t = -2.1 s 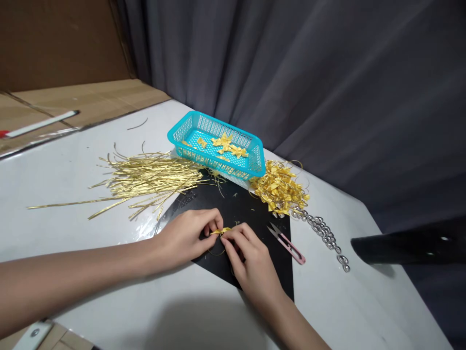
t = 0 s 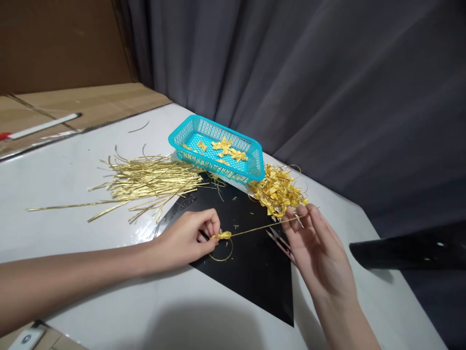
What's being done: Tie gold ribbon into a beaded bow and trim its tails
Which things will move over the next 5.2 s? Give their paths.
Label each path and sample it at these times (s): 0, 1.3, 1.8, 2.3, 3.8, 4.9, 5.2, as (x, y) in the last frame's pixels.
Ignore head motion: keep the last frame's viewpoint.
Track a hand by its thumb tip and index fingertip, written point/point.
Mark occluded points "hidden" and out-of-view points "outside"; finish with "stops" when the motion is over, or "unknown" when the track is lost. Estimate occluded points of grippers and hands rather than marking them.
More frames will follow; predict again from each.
gold ribbon bow with silver bead: (224, 235) (220, 246) (218, 248) (222, 238) (221, 244) (225, 247) (223, 231)
thin gold thread: (264, 227) hidden hidden (234, 245) (231, 251) (235, 249) (228, 243)
left hand: (216, 240)/(214, 238) (226, 246)/(218, 239) (225, 250)/(217, 237) (216, 241)/(217, 232) (213, 247)/(212, 241) (217, 250)/(211, 247) (223, 232)/(206, 220)
right hand: (312, 206)/(306, 208) (226, 241)/(225, 246) (223, 244)/(221, 247) (239, 230)/(233, 234) (236, 235)/(236, 250) (242, 229)/(229, 231) (235, 234)/(240, 245)

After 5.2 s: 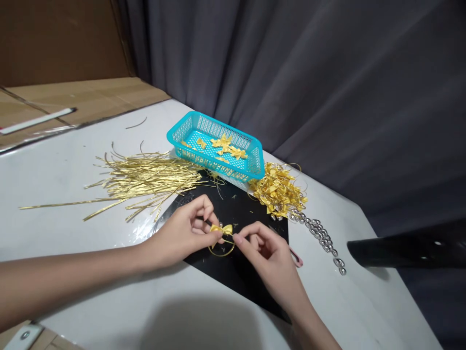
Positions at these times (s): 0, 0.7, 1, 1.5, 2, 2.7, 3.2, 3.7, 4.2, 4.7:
gold ribbon bow with silver bead: (223, 230) (225, 231) (225, 231) (225, 232) (224, 242) (226, 245) (227, 246) (227, 246) (226, 243) (224, 244)
thin gold thread: (227, 243) (223, 248) (221, 249) (218, 248) (232, 273) (232, 278) (232, 280) (229, 262) (247, 235) (275, 234)
left hand: (223, 232)/(205, 219) (228, 229)/(207, 217) (228, 227)/(211, 217) (227, 230)/(212, 220) (227, 241)/(217, 235) (227, 245)/(219, 239) (228, 242)/(219, 237) (229, 243)/(219, 238) (227, 241)/(215, 234) (224, 240)/(215, 232)
right hand: (234, 234)/(239, 245) (233, 250)/(225, 243) (232, 251)/(224, 247) (219, 263)/(214, 258) (232, 236)/(229, 234) (236, 233)/(234, 237) (241, 230)/(236, 233) (239, 234)/(240, 234) (275, 221)/(276, 219) (346, 216)/(345, 212)

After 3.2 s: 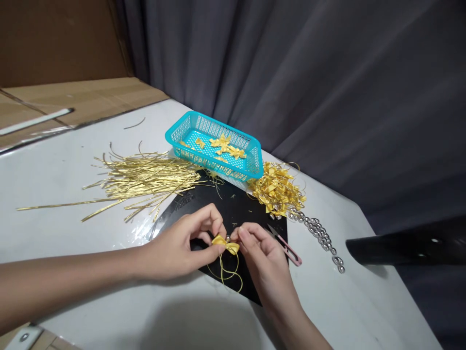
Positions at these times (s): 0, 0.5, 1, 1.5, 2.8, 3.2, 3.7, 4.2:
gold ribbon bow with silver bead: (226, 245) (225, 245) (225, 243) (222, 243) (211, 213) (223, 231) (229, 250) (228, 242)
thin gold thread: (230, 279) (228, 262) (246, 234) (273, 233) (215, 257) (220, 256) (224, 261) (229, 268)
left hand: (227, 242)/(217, 237) (228, 242)/(217, 238) (225, 240)/(214, 234) (222, 240)/(214, 232) (210, 217)/(210, 215) (219, 234)/(215, 232) (224, 253)/(211, 246) (224, 243)/(211, 239)
right hand: (240, 230)/(235, 233) (238, 233)/(239, 234) (273, 220)/(274, 218) (343, 214)/(342, 210) (219, 281)/(226, 282) (241, 242)/(233, 244) (237, 270)/(224, 266) (241, 268)/(230, 263)

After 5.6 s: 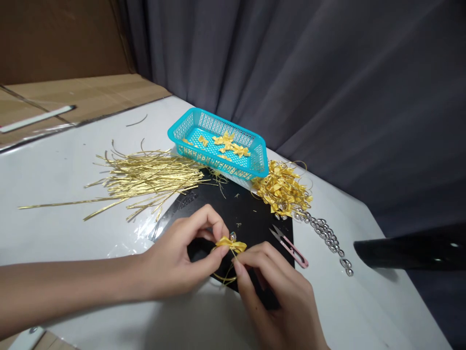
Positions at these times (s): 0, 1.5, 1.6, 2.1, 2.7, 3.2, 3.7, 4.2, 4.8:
gold ribbon bow with silver bead: (232, 245) (229, 233) (228, 232) (229, 231) (230, 232) stops
pink thread snips: (290, 248) (267, 240) (263, 241) (247, 252) stops
thin gold thread: (230, 271) (221, 268) stops
left hand: (226, 244)/(219, 244) (223, 231)/(226, 229) (222, 230)/(225, 228) (220, 228)/(226, 226) (220, 229)/(227, 228) (220, 230)/(225, 231) stops
right hand: (241, 267)/(231, 276) (265, 234)/(250, 234) (260, 240)/(249, 237) (250, 249)/(244, 257) (249, 246)/(243, 254) (248, 246)/(244, 255) (248, 247)/(244, 256) stops

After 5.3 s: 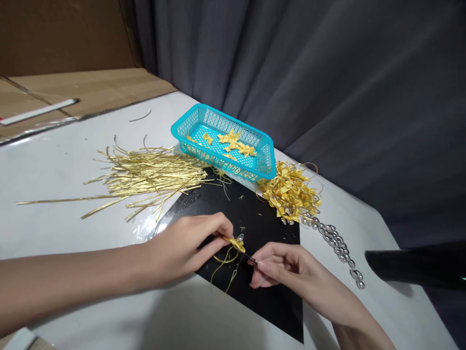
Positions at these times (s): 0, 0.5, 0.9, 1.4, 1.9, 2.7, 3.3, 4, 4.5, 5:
gold ribbon bow with silver bead: (237, 244) (237, 244) (237, 244) (237, 244) (231, 227) (235, 229) (240, 248) (243, 250) (248, 271) (250, 278)
pink thread snips: (253, 261) (253, 261) (252, 260) (253, 260) (268, 255) (271, 247) stops
left hand: (222, 239)/(229, 242) (223, 239)/(229, 242) (221, 238)/(228, 241) (222, 239)/(229, 242) (218, 225)/(223, 224) (230, 226)/(222, 221) (238, 247)/(226, 238) (232, 247)/(232, 243) (246, 272)/(240, 264) (245, 282)/(244, 252)
right hand: (255, 260)/(251, 269) (256, 261)/(251, 269) (254, 261)/(250, 270) (256, 259)/(252, 270) (270, 260)/(267, 261) (263, 248)/(259, 247) (248, 254)/(243, 263) (255, 259)/(250, 261) (260, 265)/(252, 268) (246, 266)/(237, 268)

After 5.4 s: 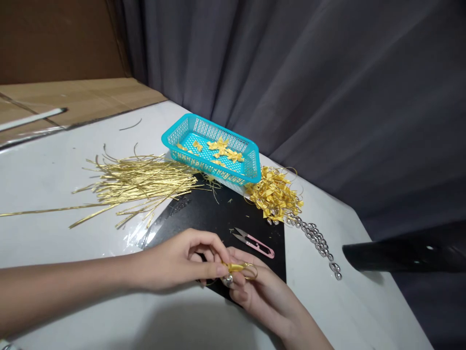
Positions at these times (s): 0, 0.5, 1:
gold ribbon bow with silver bead: (233, 270) (228, 252) (227, 258)
left hand: (232, 270)/(229, 271) (228, 246)/(222, 255) (233, 272)/(224, 262)
right hand: (232, 268)/(229, 260) (251, 232)/(232, 244) (235, 250)/(230, 257)

